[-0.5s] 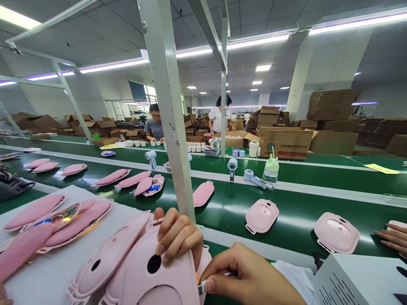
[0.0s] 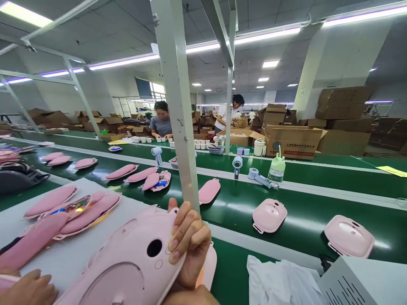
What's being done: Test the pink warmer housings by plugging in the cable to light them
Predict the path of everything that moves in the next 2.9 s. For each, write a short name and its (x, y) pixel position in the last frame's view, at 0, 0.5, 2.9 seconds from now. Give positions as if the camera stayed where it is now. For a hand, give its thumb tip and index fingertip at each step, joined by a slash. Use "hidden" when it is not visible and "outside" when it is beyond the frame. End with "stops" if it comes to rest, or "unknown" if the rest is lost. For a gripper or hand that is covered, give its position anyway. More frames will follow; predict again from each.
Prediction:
pink oval warmer housing: (124, 271) (190, 236) (237, 219)
left hand: (191, 200)/(167, 233) (162, 200)/(196, 198) (240, 217)/(227, 197)

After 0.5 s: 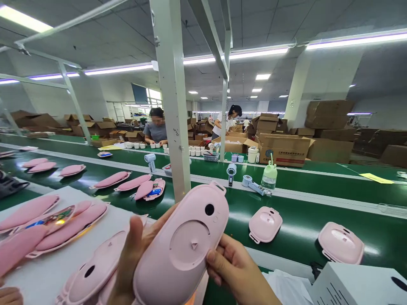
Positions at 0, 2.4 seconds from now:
pink oval warmer housing: (182, 247) (230, 229)
left hand: (155, 210)/(189, 207) (233, 226)/(221, 206)
right hand: (203, 251)/(193, 252) (249, 205)/(243, 198)

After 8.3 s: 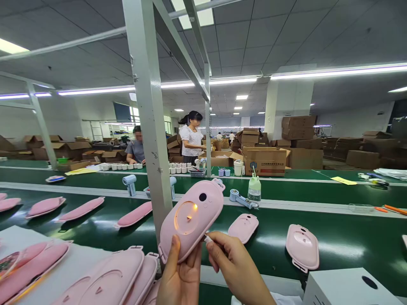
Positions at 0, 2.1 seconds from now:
pink oval warmer housing: (191, 219) (209, 240)
white charging cable: (208, 241) (250, 225)
right hand: (205, 241)/(208, 261) (240, 222)/(234, 205)

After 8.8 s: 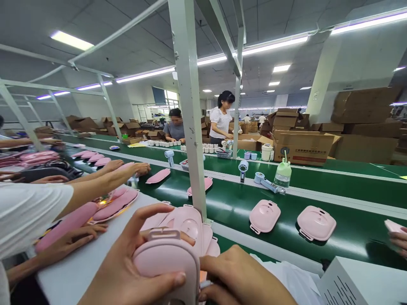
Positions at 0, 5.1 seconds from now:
white charging cable: (205, 285) (282, 200)
right hand: (200, 301)/(186, 280) (274, 201)/(263, 184)

